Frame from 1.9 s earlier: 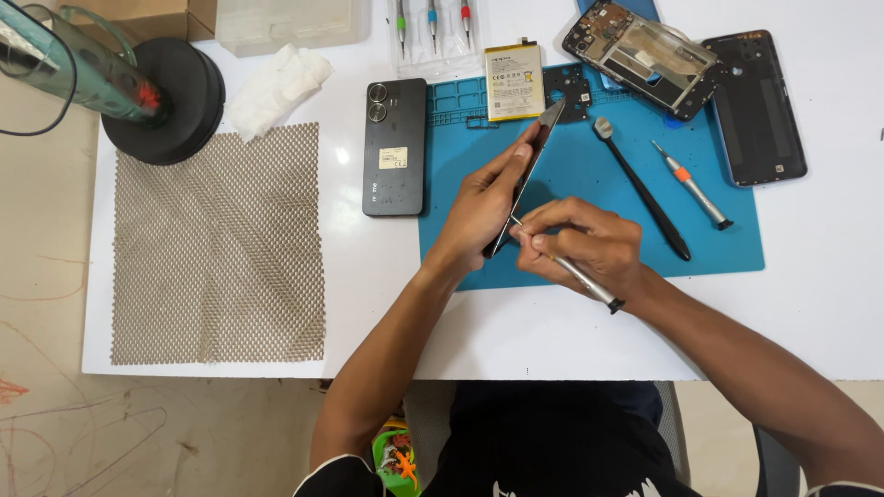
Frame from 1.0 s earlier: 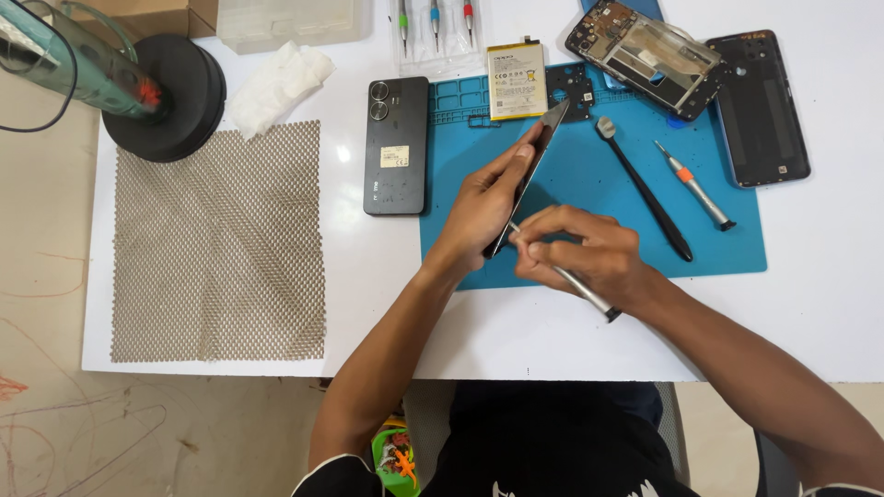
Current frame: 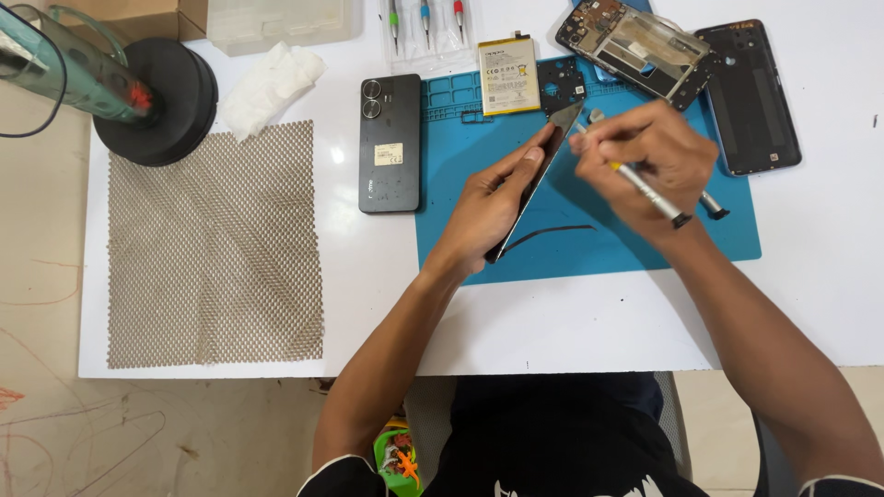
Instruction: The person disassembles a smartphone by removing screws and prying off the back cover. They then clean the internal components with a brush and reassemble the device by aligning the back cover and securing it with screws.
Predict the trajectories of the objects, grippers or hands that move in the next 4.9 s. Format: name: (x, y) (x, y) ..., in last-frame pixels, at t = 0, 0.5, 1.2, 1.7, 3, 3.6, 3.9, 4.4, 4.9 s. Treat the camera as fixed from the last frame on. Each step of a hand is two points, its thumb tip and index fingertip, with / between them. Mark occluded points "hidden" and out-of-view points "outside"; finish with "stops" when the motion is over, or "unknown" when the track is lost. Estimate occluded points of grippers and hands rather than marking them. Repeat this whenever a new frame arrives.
phone display panel: (536, 182) (530, 184) (532, 185) (521, 165) (551, 189) (550, 175) (527, 161) (534, 173) (541, 157)
silver screwdriver with yellow band: (638, 182) (636, 184) (603, 224) (620, 160) (586, 206) stops
left hand: (535, 155)/(550, 135) (535, 149)/(550, 127) (533, 154)/(547, 131) (511, 135)/(530, 111) (551, 158)/(569, 131) (546, 173)/(563, 169) (533, 153)/(524, 148) (510, 135)/(529, 149) (530, 158)/(541, 120)
right hand: (577, 148)/(602, 161) (570, 171)/(589, 176) (542, 223)/(562, 220) (595, 155)/(616, 121) (570, 157)/(580, 95) (600, 102)/(586, 91) (596, 136)/(603, 145) (580, 141)/(572, 121) (602, 122)/(598, 89)

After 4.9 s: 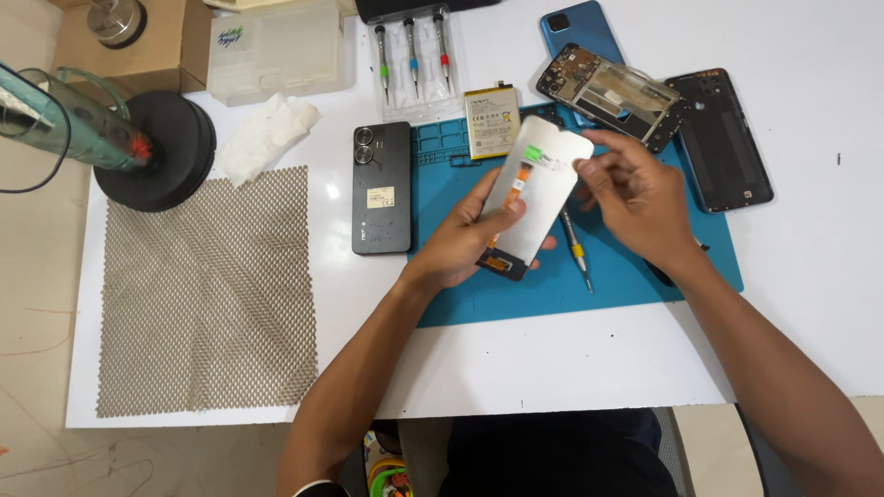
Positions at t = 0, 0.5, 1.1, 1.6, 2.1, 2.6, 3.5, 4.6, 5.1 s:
phone display panel: (532, 197) (514, 177) (513, 177) (508, 174) (491, 165) (505, 172) (539, 189) (545, 191) (549, 191)
phone midframe chassis: (610, 98) (610, 98) (610, 98) (616, 89) (605, 105) (614, 154) (604, 151) (566, 186) (568, 187)
left hand: (521, 199)/(531, 162) (470, 164)/(518, 156) (469, 163)/(522, 156) (464, 172)/(519, 151) (459, 175)/(495, 138) (486, 187)/(495, 137) (551, 236)/(522, 161) (553, 233)/(541, 178) (554, 237)/(544, 179)
right hand: (588, 165)/(583, 135) (700, 134)/(717, 77) (669, 139)/(658, 99) (596, 136)/(613, 68) (585, 160)/(613, 54) (621, 172)/(610, 101) (628, 165)/(606, 99) (566, 220)/(568, 134) (562, 221)/(563, 133)

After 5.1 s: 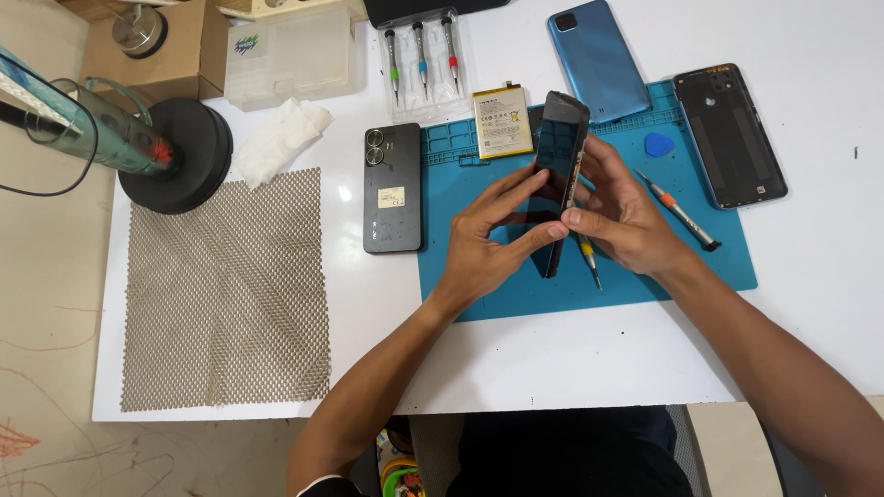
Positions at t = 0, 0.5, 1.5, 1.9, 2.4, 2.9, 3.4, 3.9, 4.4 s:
phone display panel: (555, 188) (557, 168) (555, 179) (542, 220) (509, 192) (512, 193) (522, 199) stops
black-handled cleaning brush: (634, 219) (634, 219) (634, 219) (634, 219) (634, 219) (615, 160) (617, 146) (609, 149) (602, 171)
left hand: (561, 233)/(550, 177) (565, 240)/(549, 174) (546, 229)/(501, 146) (504, 183)/(574, 194) (468, 167)/(535, 157) (470, 167)/(541, 160) (482, 171)/(552, 169) (482, 172)/(555, 181) (485, 177)/(549, 182)
right hand: (568, 217)/(568, 131) (569, 206)/(573, 138) (606, 157)/(591, 149) (613, 150)/(577, 170) (617, 194)/(645, 193) (610, 167)/(605, 153) (618, 150)/(608, 135) (607, 160)/(596, 141) (587, 185)/(567, 166)

